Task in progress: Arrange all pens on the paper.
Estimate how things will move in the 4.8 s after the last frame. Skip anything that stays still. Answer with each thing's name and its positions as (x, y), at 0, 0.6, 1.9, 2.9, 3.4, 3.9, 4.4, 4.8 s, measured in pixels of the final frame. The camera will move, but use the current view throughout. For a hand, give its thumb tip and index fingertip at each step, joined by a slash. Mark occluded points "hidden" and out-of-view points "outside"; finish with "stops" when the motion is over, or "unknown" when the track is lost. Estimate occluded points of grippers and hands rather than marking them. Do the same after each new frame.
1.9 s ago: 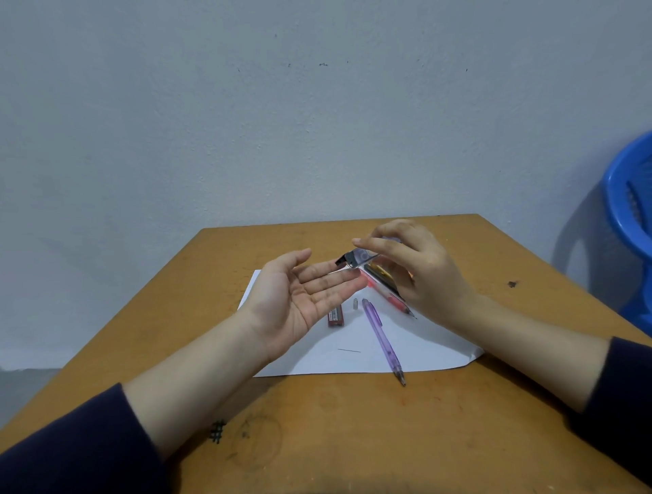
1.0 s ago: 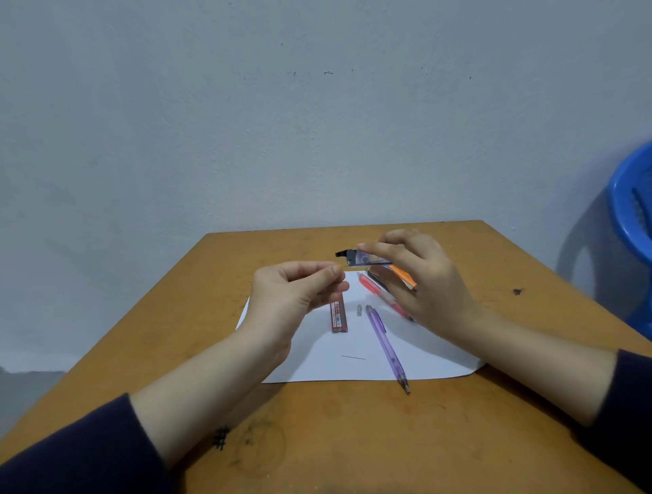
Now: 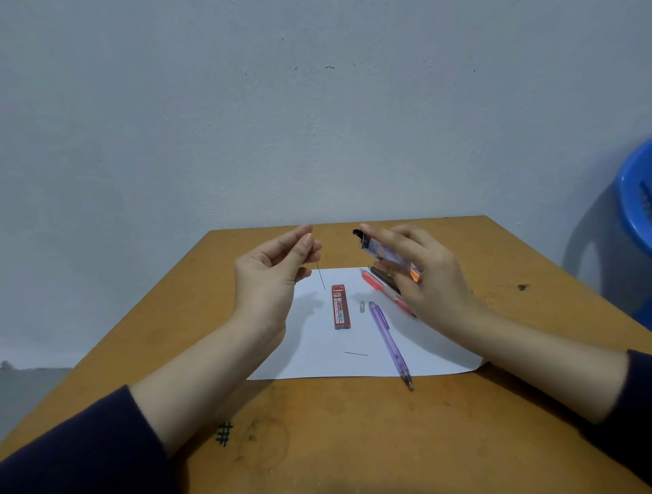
blue lead refill case: (385, 254) (381, 261) (322, 287) (318, 313) stops
purple mechanical pencil: (390, 344) (390, 344) (390, 344) (390, 344) (390, 344) (391, 344) (402, 315) (396, 276)
long thin pencil lead: (320, 273) (317, 276) (289, 273) (288, 270) (299, 272) (310, 256) (325, 251) (327, 248)
left hand: (310, 240)/(311, 225) (310, 243)/(311, 229) (293, 242)/(296, 229) (293, 239)/(295, 231) (298, 244)/(298, 239) (304, 244)/(302, 244) (307, 246)/(300, 243) (302, 244)/(293, 239)
right hand: (383, 259)/(368, 218) (376, 266)/(370, 222) (319, 277)/(313, 253) (306, 297)/(309, 282) (347, 291)/(342, 271) (360, 328)/(363, 285) (384, 297)/(364, 278) (382, 273)/(364, 252)

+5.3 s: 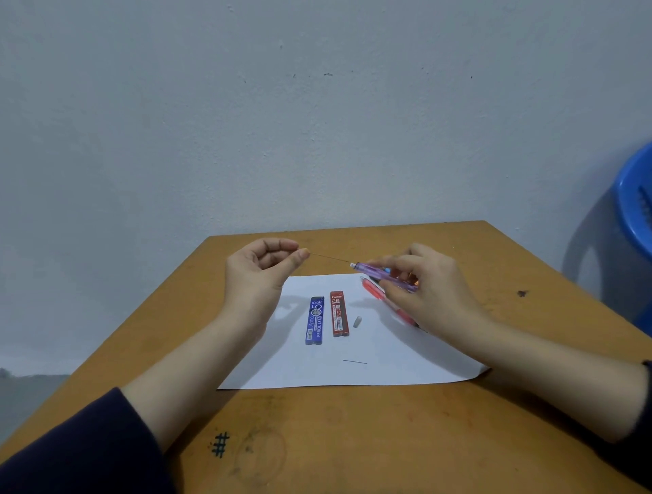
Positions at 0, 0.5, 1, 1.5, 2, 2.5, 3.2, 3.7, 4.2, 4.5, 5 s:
purple mechanical pencil: (395, 281) (395, 282) (400, 278) (397, 281) (399, 279) (397, 280) (397, 280) (397, 280) (395, 280) (392, 282) (373, 301)
left hand: (306, 251)/(296, 246) (312, 256)/(302, 251) (310, 253)/(300, 248) (315, 256)/(304, 250) (311, 253)/(302, 248) (316, 257)/(306, 250) (315, 257)/(306, 251) (316, 256)/(307, 251) (316, 257)/(308, 252) (323, 260)/(314, 252) (345, 265)/(337, 238)
right hand: (380, 277)/(366, 256) (380, 279)/(366, 258) (383, 277)/(372, 255) (382, 278)/(369, 255) (383, 275)/(371, 254) (382, 277)/(370, 256) (380, 277)/(368, 255) (380, 278)/(369, 256) (381, 279)/(368, 256) (377, 282)/(362, 259) (355, 293)/(348, 266)

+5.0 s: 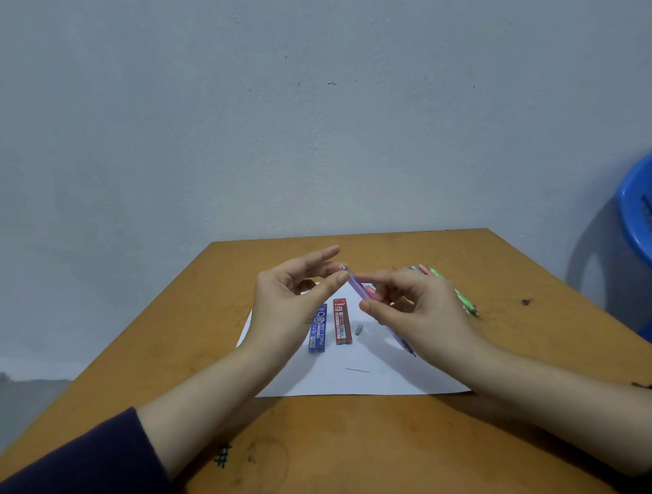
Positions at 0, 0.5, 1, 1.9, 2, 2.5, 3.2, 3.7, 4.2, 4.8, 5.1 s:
purple mechanical pencil: (377, 310) (355, 310) (309, 295) (334, 290) (337, 297) (337, 302) (344, 300) (387, 288) (419, 306) stops
small clear pencil cap: (360, 329) (360, 329) (360, 329) (364, 283) (365, 282) (368, 284) (372, 280) (406, 244) hidden hidden hidden
left hand: (349, 273)/(341, 246) (346, 271)/(342, 246) (324, 256)/(327, 234) (351, 290)/(354, 268) (356, 295)/(360, 272) (361, 299)/(365, 277) (360, 301)/(363, 283) (376, 328)/(377, 322) (377, 299)/(412, 370) (376, 294)/(422, 374) (377, 293)/(422, 374)
right hand: (359, 301)/(352, 274) (357, 299)/(361, 268) (358, 324)/(344, 311) (369, 287)/(367, 277) (372, 283)/(369, 274) (373, 284)/(369, 274) (367, 289)/(360, 281) (400, 244)/(383, 243) (431, 242)/(446, 276) (435, 252)/(452, 279) (434, 251)/(452, 279)

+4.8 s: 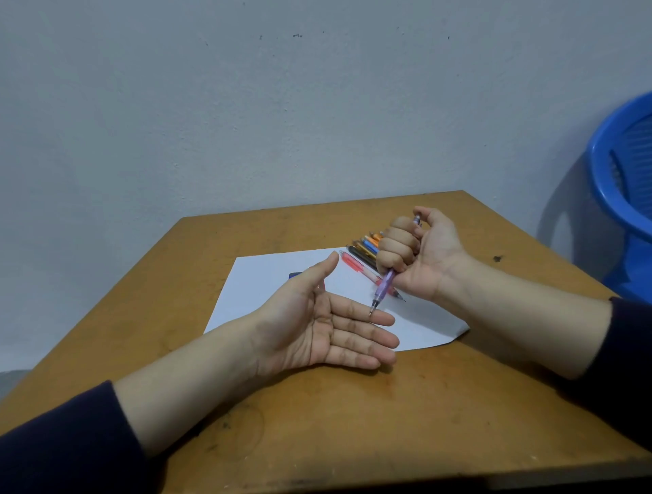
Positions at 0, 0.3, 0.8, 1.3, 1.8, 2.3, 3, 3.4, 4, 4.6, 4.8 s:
blue lead refill case: (294, 275) (294, 275) (294, 275) (294, 275) (294, 275) (294, 275) (294, 275) (294, 275) (288, 294) (286, 289) (281, 287)
purple mechanical pencil: (393, 269) (393, 269) (394, 268) (381, 263) (353, 246) (368, 267) (360, 270) (361, 280) stops
small clear pencil cap: hidden hidden hidden (398, 210) (357, 195) hidden hidden hidden hidden hidden hidden
left hand: (346, 255)/(394, 331) (347, 254)/(395, 331) (346, 254)/(394, 331) (354, 268)/(386, 323) (352, 272)/(360, 296) (294, 255)/(303, 249) (285, 269)/(289, 254) (305, 276)/(295, 260) (306, 311)/(304, 266) (306, 307)/(301, 262) (299, 282)/(298, 254)
right hand: (408, 212)/(424, 237) (407, 211)/(424, 238) (409, 210)/(424, 236) (399, 194)/(388, 223) (347, 245)/(335, 231) (357, 265)/(355, 261) (354, 270)/(360, 265) (341, 279)/(333, 271) (325, 327)/(328, 328) (325, 318)/(338, 327) (328, 299)/(330, 311)

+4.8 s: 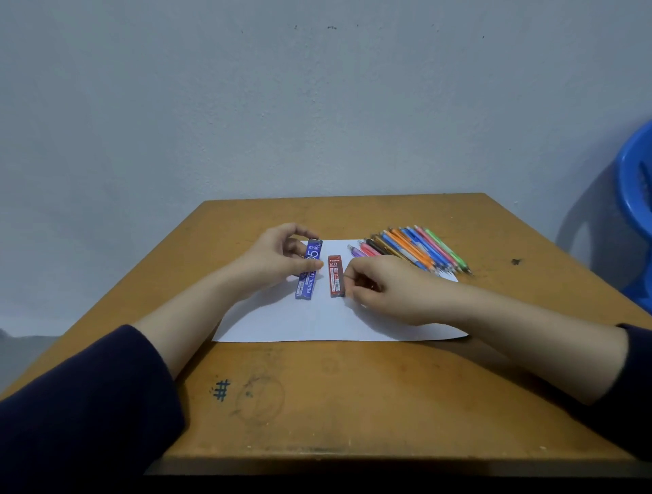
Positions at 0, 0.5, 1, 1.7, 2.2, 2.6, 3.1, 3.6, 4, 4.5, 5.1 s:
blue lead refill case: (309, 269) hidden hidden (332, 263) (331, 265) (331, 264) (331, 265) (332, 265) (334, 263) (338, 263) (325, 264)
left hand: (319, 268)/(320, 241) (331, 227)/(336, 243) (344, 224)/(322, 267) (344, 231)/(360, 254) (344, 231)/(361, 250) (344, 229)/(359, 248) (346, 227)/(363, 252) (345, 230)/(361, 244) (344, 234)/(357, 225) (345, 238)/(358, 229) (334, 228)/(337, 224)
right hand: (348, 286)/(349, 298) (356, 251)/(342, 250) (370, 231)/(364, 227) (366, 230)/(360, 225) (366, 233)/(360, 227) (366, 232)/(360, 227) (366, 234)/(360, 229) (362, 237)/(358, 217) (359, 241)/(358, 219) (361, 242)/(358, 231) (354, 245)/(348, 231)

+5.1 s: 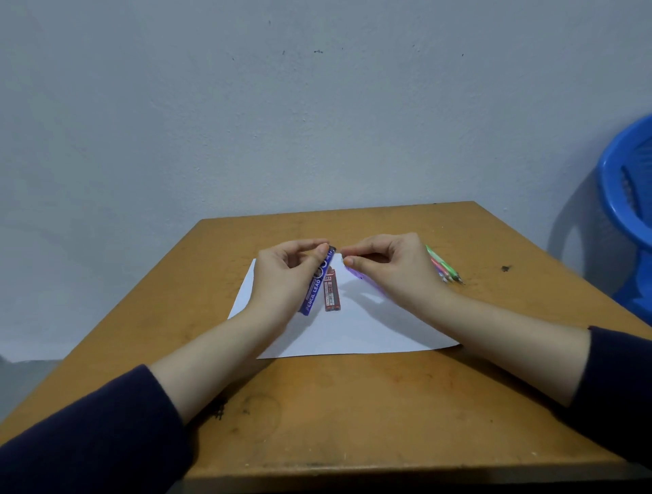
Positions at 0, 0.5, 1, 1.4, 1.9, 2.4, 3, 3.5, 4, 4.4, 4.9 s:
blue lead refill case: (318, 280) (292, 288) (288, 290) (284, 292) (283, 295) (283, 295) (283, 295) hidden hidden hidden hidden
red lead refill case: (331, 290) (327, 290) (304, 293) (295, 292) (298, 304) stops
purple mechanical pencil: (367, 279) (367, 279) (367, 279) (367, 279) (367, 279) (388, 291) (346, 297) (331, 309) (320, 318) stops
bunch of colorful pens: (440, 265) (440, 265) (440, 265) (440, 265) (440, 265) (420, 273) (395, 284) (384, 294) (378, 300) stops
left hand: (325, 244)/(328, 240) (303, 264)/(297, 254) (289, 296)/(292, 268) (286, 298)/(293, 271) (302, 244)/(305, 235) (366, 257)/(365, 249) (339, 261)/(350, 261) (365, 267)/(370, 250) (364, 276)/(363, 255) (365, 276)/(366, 259) (360, 270)/(357, 257)
right hand: (345, 260)/(339, 247) (326, 297)/(322, 282) (305, 295)/(297, 286) (295, 291)/(290, 279) (384, 243)/(362, 239) (433, 244)/(419, 242) (401, 261)/(396, 265) (382, 266)/(371, 250) (378, 277)/(363, 254) (372, 276)/(362, 251) (368, 276)/(360, 253)

